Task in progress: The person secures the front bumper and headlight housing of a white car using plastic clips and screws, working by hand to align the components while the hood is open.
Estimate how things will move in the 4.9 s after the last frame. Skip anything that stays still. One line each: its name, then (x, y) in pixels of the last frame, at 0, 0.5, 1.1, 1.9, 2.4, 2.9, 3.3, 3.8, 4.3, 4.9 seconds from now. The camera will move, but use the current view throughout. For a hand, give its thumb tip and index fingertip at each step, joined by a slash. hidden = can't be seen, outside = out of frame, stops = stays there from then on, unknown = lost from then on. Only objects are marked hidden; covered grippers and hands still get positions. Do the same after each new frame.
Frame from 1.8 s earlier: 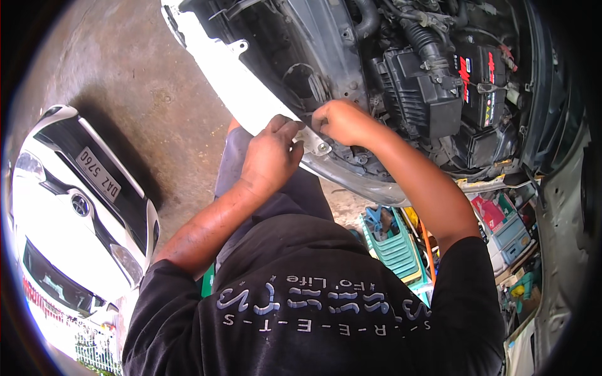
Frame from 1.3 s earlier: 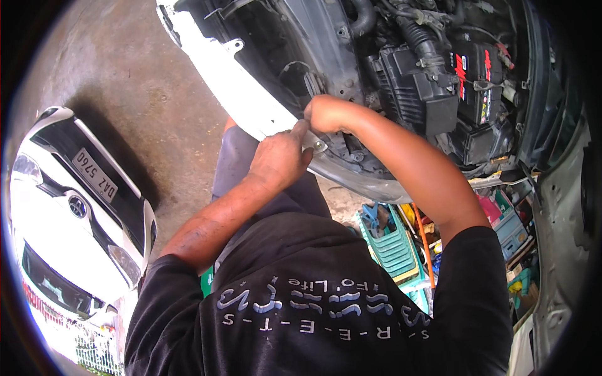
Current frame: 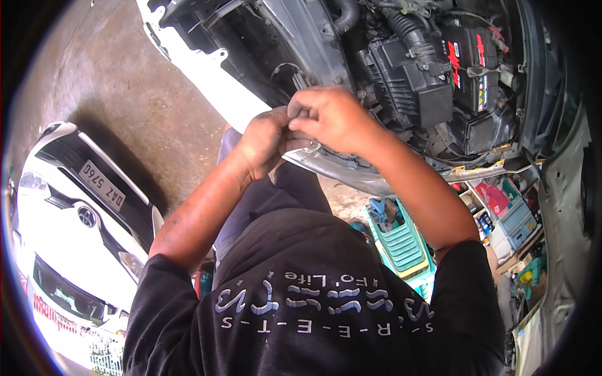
small metal screw with washer: hidden (316, 123) (307, 131) (296, 118) (298, 117) (300, 119) (293, 124) (292, 125) (313, 116) (328, 133)
left hand: (293, 108)/(309, 112) (308, 148)/(305, 139) (309, 150)/(307, 145) (300, 142)/(290, 119) (310, 142)/(301, 136) (309, 142)/(299, 136) (306, 145)/(291, 130) (300, 149)/(290, 133) (300, 146)/(302, 133) (299, 146)/(300, 132)
right hand: (299, 118)/(299, 110) (322, 111)/(318, 113) (311, 127)/(307, 125) (305, 126)/(299, 121) (302, 121)/(297, 123) (304, 120)/(302, 122) (298, 124)/(293, 124) (297, 125)/(296, 125) (318, 115)/(313, 114) (336, 129)/(330, 127)

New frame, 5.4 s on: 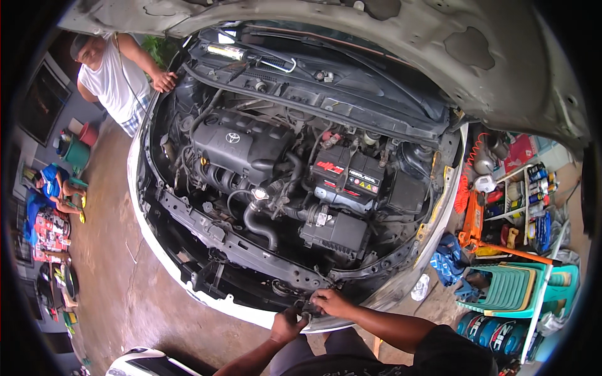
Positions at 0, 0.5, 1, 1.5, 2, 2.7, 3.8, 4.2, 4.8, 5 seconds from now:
small metal screw with washer: (311, 302) (321, 265) hidden hidden hidden hidden hidden hidden hidden hidden
black plastic clip: hidden hidden hidden hidden (305, 103) (295, 333) (296, 334) (314, 324) (306, 318) (303, 316)
left hand: (310, 316)/(302, 311) (334, 287)/(321, 261) (305, 323)/(300, 305) (307, 324)/(305, 305) (308, 322)/(306, 301) (288, 334)/(288, 326) (293, 333)/(292, 329) (298, 325)/(305, 295) (300, 322)/(312, 292) (301, 321)/(312, 294)
right hand: (314, 298)/(311, 300) (317, 246)/(313, 253) (360, 112)/(358, 107) (302, 97)/(302, 93) (311, 101)/(304, 94) (302, 328)/(300, 326) (298, 335)/(301, 331) (311, 322)/(315, 318) (306, 318)/(310, 315) (304, 317)/(307, 313)

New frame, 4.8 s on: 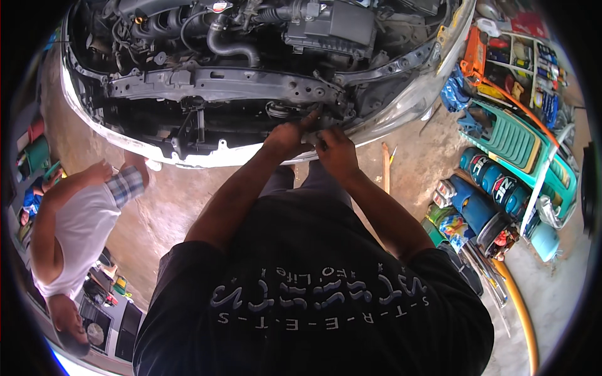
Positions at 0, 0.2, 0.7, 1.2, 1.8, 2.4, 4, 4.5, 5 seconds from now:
black plastic clip: (319, 139) (315, 137) (338, 120) (363, 103) (316, 142) hidden hidden (333, 142) (406, 127)
left hand: (312, 146)/(318, 105) (312, 145)/(318, 107) (313, 146)/(311, 112) (318, 147)/(311, 136) (315, 145)/(314, 128) (307, 145)/(309, 121) (306, 142)/(306, 107) (319, 148)/(322, 106) (314, 138)/(319, 103)
right hand: (319, 140)/(322, 134) (316, 138)/(318, 132) (319, 129)/(319, 113) (357, 101)/(362, 94) (319, 147)/(321, 135) (312, 143)/(313, 136) (308, 138)/(310, 131) (340, 141)/(335, 129) (409, 120)/(409, 116)

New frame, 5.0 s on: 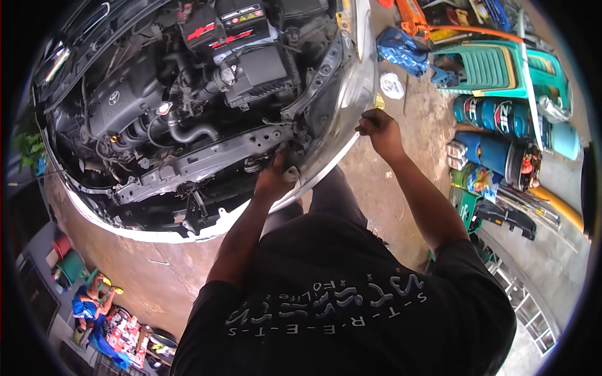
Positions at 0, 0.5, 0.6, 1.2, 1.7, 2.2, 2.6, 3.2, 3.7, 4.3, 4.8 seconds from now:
black plastic clip: (362, 127) hidden hidden hidden (297, 174) (290, 169) (294, 169) (292, 170) (290, 169) (295, 169) (297, 170)
left hand: (294, 177)/(284, 146) (292, 183)/(282, 149) (292, 183)/(282, 148) (292, 183)/(283, 149) (294, 186)/(280, 158) (294, 183)/(292, 163) (294, 183)/(290, 162) (295, 183)/(292, 163) (297, 176)/(294, 164) (294, 172)/(290, 169) (293, 171)/(290, 167)
right hand: (361, 119)/(361, 116) (349, 126)/(352, 121) (347, 125)/(351, 121) (350, 128)/(354, 126) (300, 175)/(297, 168) (297, 173)/(291, 166) (300, 171)/(296, 167) (298, 172)/(294, 166) (295, 173)/(289, 165) (300, 171)/(297, 165) (302, 172)/(298, 166)

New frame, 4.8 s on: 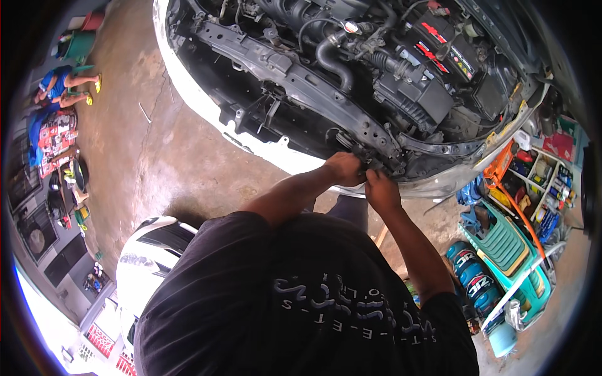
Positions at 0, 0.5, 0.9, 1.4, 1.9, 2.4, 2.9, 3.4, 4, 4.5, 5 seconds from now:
black plastic clip: (367, 176) (368, 173) (366, 169) (365, 164) hidden hidden hidden hidden hidden hidden hidden
left hand: (365, 174)/(362, 168) (365, 174)/(358, 170) (363, 176)/(362, 170) (357, 183)/(364, 165) (358, 184)/(365, 169) (370, 181)/(365, 166) (363, 177)/(359, 162) (357, 184)/(373, 151) (358, 176)/(365, 160) (359, 175)/(367, 145) (515, 133)/(515, 131)
right hand: (368, 181)/(371, 175) (370, 178)/(373, 174) (368, 176)/(371, 170) (370, 176)/(375, 162) (369, 175)/(372, 164) (402, 173)/(406, 169) (403, 195)/(408, 189) (412, 190)/(418, 185) (413, 185)/(420, 178) (429, 172)/(436, 165) (474, 131)/(490, 124)

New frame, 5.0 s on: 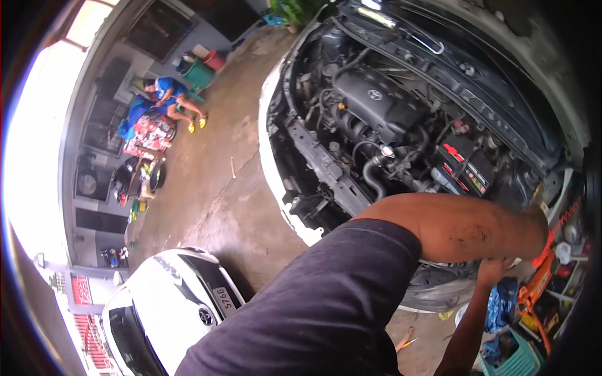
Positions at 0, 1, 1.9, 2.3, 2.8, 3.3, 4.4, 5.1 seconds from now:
small dark fasteners: hidden hidden hidden (375, 45) (346, 69) (260, 222) hidden hidden
left hand: (521, 245)/(522, 242) (450, 84)/(440, 78) (408, 57)/(400, 52) (396, 52)/(389, 48) (343, 69)/(343, 64) (259, 218)/(265, 219) (244, 170)/(248, 173) (285, 155)/(293, 173)
right hand: (493, 253)/(509, 245) (507, 252)/(525, 250) (508, 257)/(526, 252) (508, 255)/(526, 250) (513, 251)/(531, 248) (323, 250)/(331, 229) (285, 166)/(289, 163) (290, 161)/(300, 162)

